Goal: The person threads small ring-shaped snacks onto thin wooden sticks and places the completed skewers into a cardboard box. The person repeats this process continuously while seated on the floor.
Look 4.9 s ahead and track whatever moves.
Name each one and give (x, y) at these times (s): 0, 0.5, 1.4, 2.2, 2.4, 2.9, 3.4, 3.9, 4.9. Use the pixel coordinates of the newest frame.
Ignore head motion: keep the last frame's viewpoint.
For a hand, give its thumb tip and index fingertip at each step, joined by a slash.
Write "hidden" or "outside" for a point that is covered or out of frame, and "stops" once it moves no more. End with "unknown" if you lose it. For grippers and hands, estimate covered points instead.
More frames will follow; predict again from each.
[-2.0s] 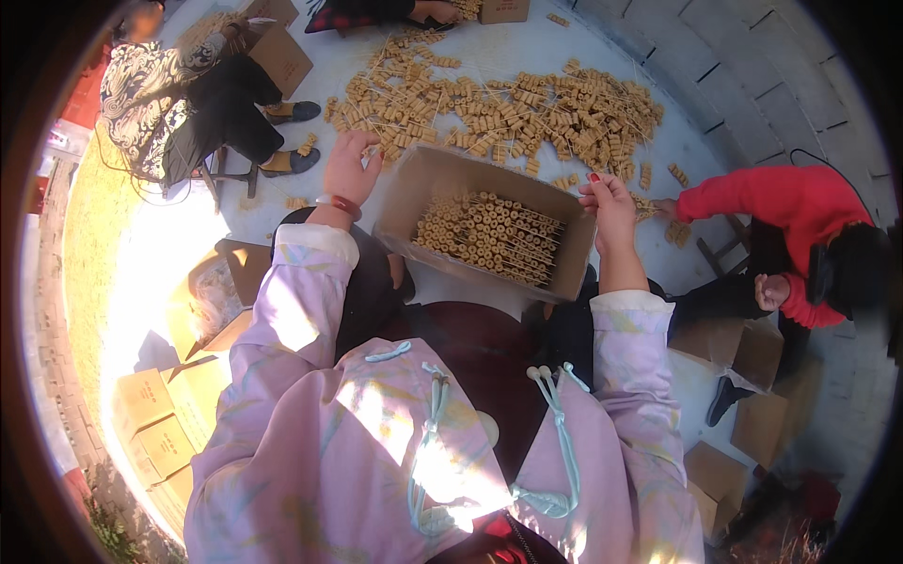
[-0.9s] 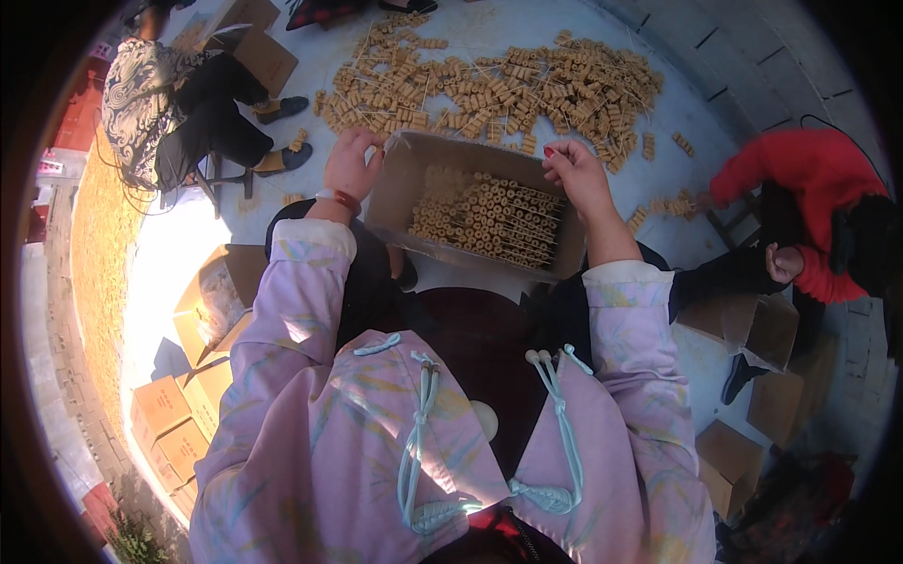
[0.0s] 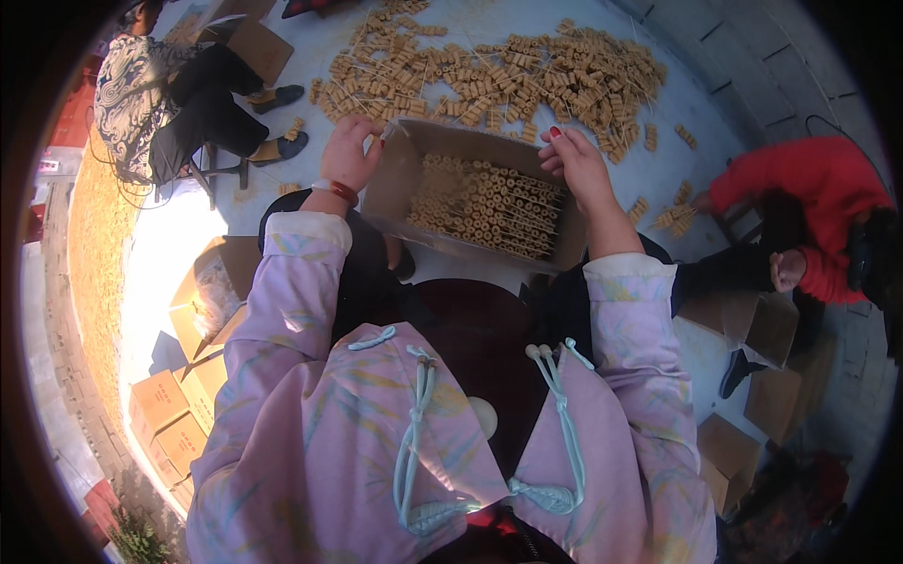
open cardboard box: (474, 196) (474, 198) (486, 217) stops
bunch of snack skewers: hidden hidden hidden hidden hidden (527, 88) (517, 76) (495, 112) (476, 111)
left hand: (377, 142)/(376, 132) (394, 111)/(394, 94) (448, 80)/(451, 61) (440, 78)/(442, 60) (434, 81)/(434, 64) (447, 103)/(451, 84) (467, 87)/(464, 83) (491, 106)/(496, 98) (473, 104)/(477, 95)
right hand: (552, 131)/(540, 139) (544, 133)/(531, 139) (554, 154)/(543, 162) (615, 124)/(606, 127) (578, 101)/(577, 100) (547, 113)/(550, 116) (572, 127)/(563, 130) (508, 134)/(513, 119) (481, 127)/(488, 121)

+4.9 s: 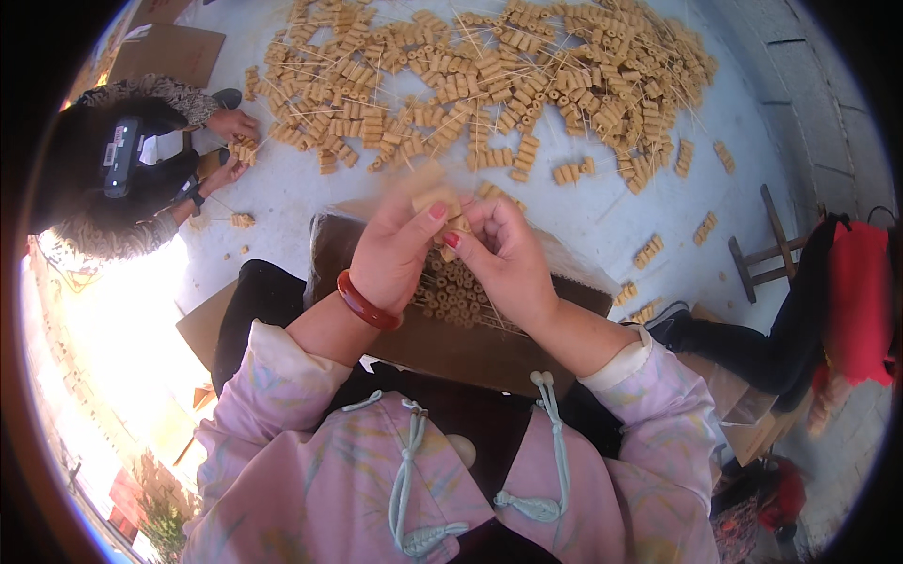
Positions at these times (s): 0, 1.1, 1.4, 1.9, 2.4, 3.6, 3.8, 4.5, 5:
bunch of snack skewers: (439, 211) (422, 219) (437, 224) (454, 236) (445, 247) (405, 220) (403, 223) (404, 219) (407, 230)
left hand: (432, 206)/(440, 173) (412, 198)/(426, 179) (432, 200)/(448, 182) (443, 219)/(469, 198) (433, 234)/(458, 202) (374, 189)/(417, 188) (374, 192)/(416, 189) (374, 191)/(415, 190) (381, 196)/(411, 190)
right hand: (447, 238)/(458, 225) (579, 197)/(585, 187) (609, 157)/(604, 154) (495, 262)/(496, 256) (452, 266)/(470, 227) (539, 192)/(535, 185) (515, 200)/(519, 185) (503, 221)/(512, 202) (520, 212)/(521, 192)

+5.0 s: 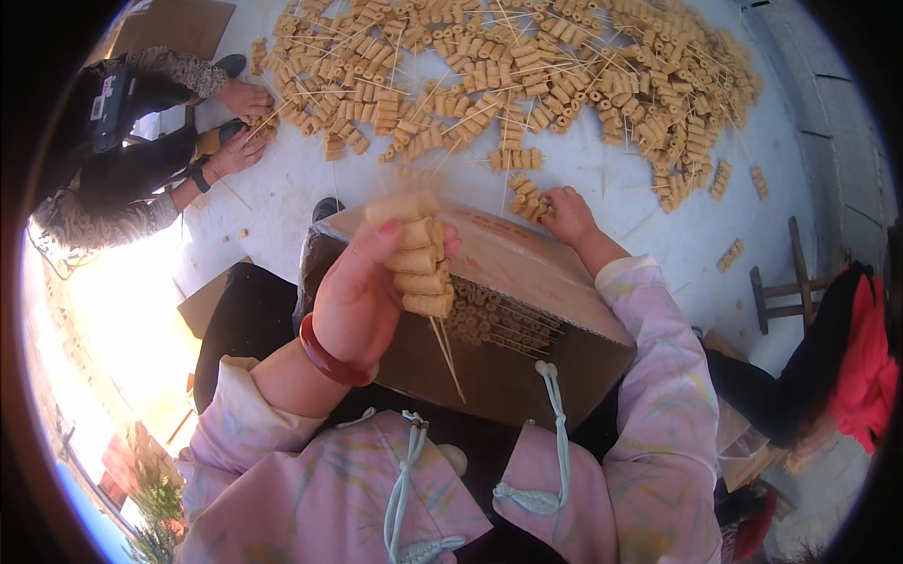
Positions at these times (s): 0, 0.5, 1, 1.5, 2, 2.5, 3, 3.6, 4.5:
bunch of snack skewers: (418, 257) (416, 260) (429, 265) (463, 245) (460, 265) (427, 240) (424, 234) (431, 260) (438, 249)
left hand: (387, 215)/(426, 203) (390, 224)/(430, 209) (397, 216)/(446, 206) (387, 211)/(459, 176) (396, 217)/(471, 192) (338, 182)/(450, 160) (322, 200)/(449, 173) (329, 216)/(456, 190) (343, 203)/(455, 182)
right hand: (543, 218)/(546, 197) (528, 225)/(542, 206) (620, 170)/(635, 147) (479, 264)/(528, 244) (454, 306)/(543, 195) (521, 238)/(544, 142) (630, 147)/(648, 123) (669, 197)/(666, 204) (630, 186)/(638, 179)

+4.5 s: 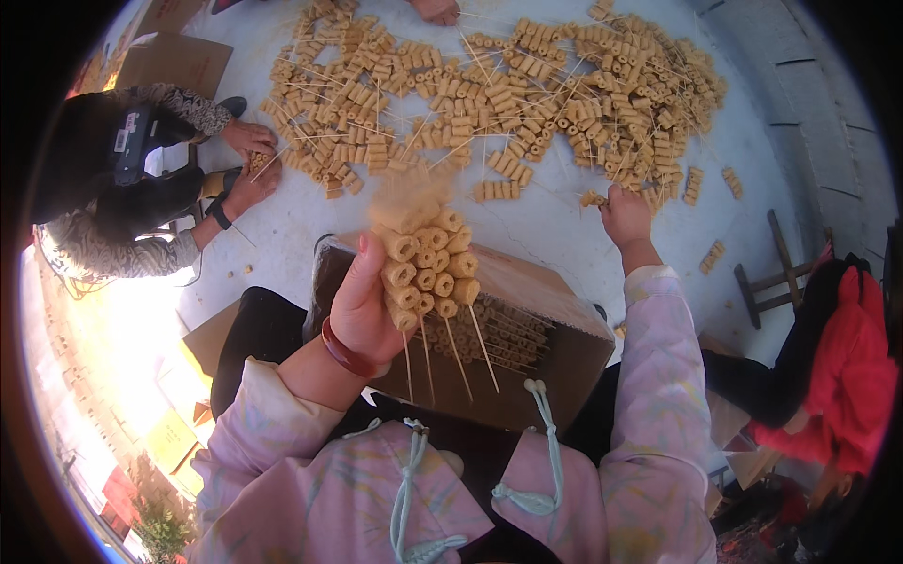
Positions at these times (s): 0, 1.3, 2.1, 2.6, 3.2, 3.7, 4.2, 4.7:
bunch of snack skewers: (425, 264) (446, 344) (440, 350) (429, 335) (386, 337) (375, 340) (399, 309) (400, 313)
left hand: (347, 227)/(437, 209) (348, 284)/(475, 274) (361, 274)/(466, 261) (365, 283)/(456, 254) (336, 316)/(407, 278) (199, 265)/(250, 210) (235, 272)/(272, 215) (262, 273)/(292, 223)
right hand: (604, 204)/(611, 196) (522, 327)/(558, 288) (456, 363)/(553, 293) (401, 374)/(521, 277) (385, 349)/(460, 263) (399, 366)/(391, 284) (405, 327)/(386, 279) (400, 328)/(389, 285)

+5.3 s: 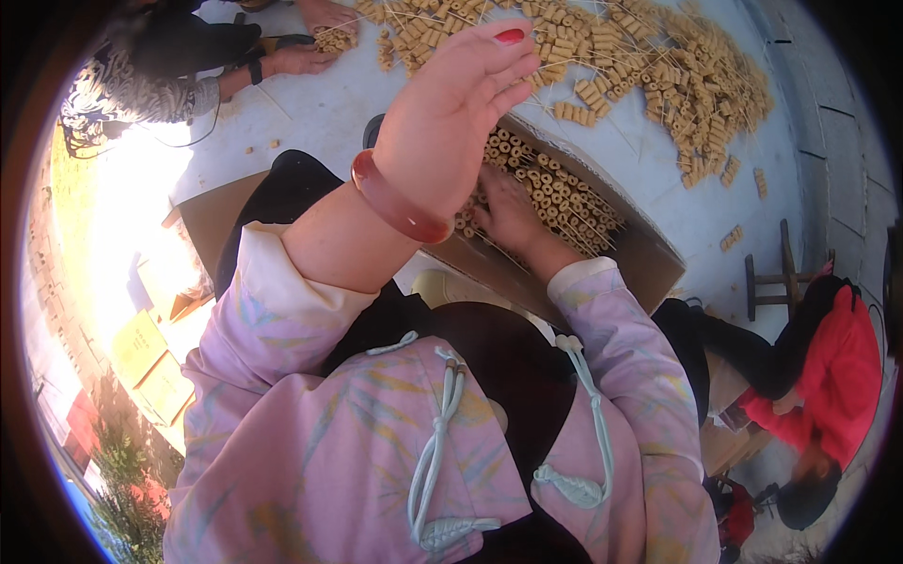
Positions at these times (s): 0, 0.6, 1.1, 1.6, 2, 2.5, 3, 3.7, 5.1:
bunch of snack skewers: (473, 209) (462, 202) (539, 190) hidden hidden hidden hidden hidden hidden
bunch of snack skewers: hidden hidden hidden (654, 81) (637, 107) (623, 109) (602, 109) (718, 142) (608, 50)
left hand: (479, 39)/(520, 27) (561, 82)/(570, 66) (554, 97)/(550, 77) (571, 152)/(575, 106) unknown
right hand: (473, 208)/(477, 166) (461, 216)/(468, 167) (693, 146)/(696, 133) (649, 107)/(668, 97) (631, 153)/(643, 137) (629, 94)/(629, 107) (630, 97)/(628, 102) (710, 180)/(709, 177) (663, 203)/(652, 183)

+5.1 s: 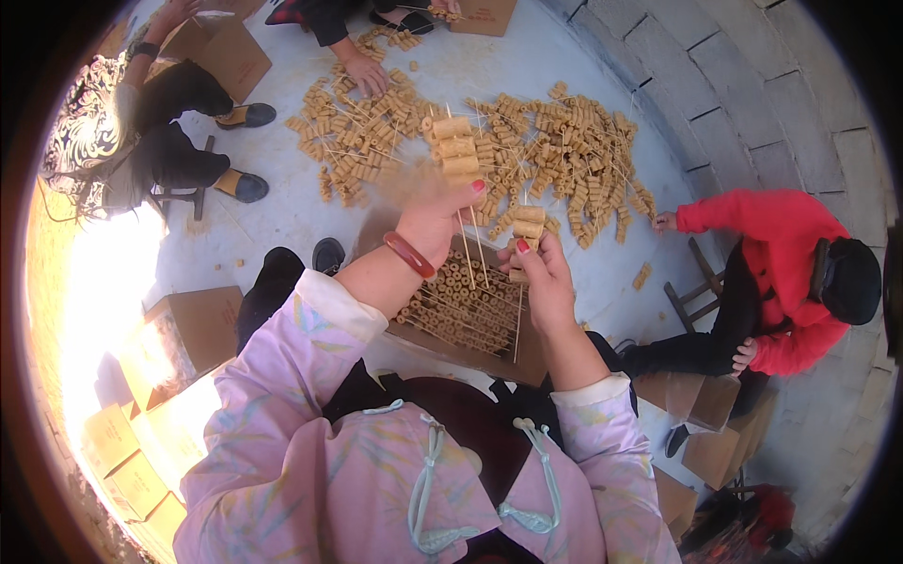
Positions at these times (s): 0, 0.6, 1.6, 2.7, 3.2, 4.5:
bunch of snack skewers: (457, 158) (517, 215) (501, 225) (424, 203) (423, 206) (450, 210)
left hand: (480, 186)/(476, 168) (502, 231)/(512, 217) (496, 217)/(505, 200) (409, 177)/(424, 185) (407, 183)/(423, 191) (436, 186)/(459, 190)
right hand: (519, 244)/(512, 236) (533, 225)/(534, 197) (493, 241)/(517, 203) (513, 231)/(506, 223) (507, 241)/(505, 241) (575, 200)/(582, 183)

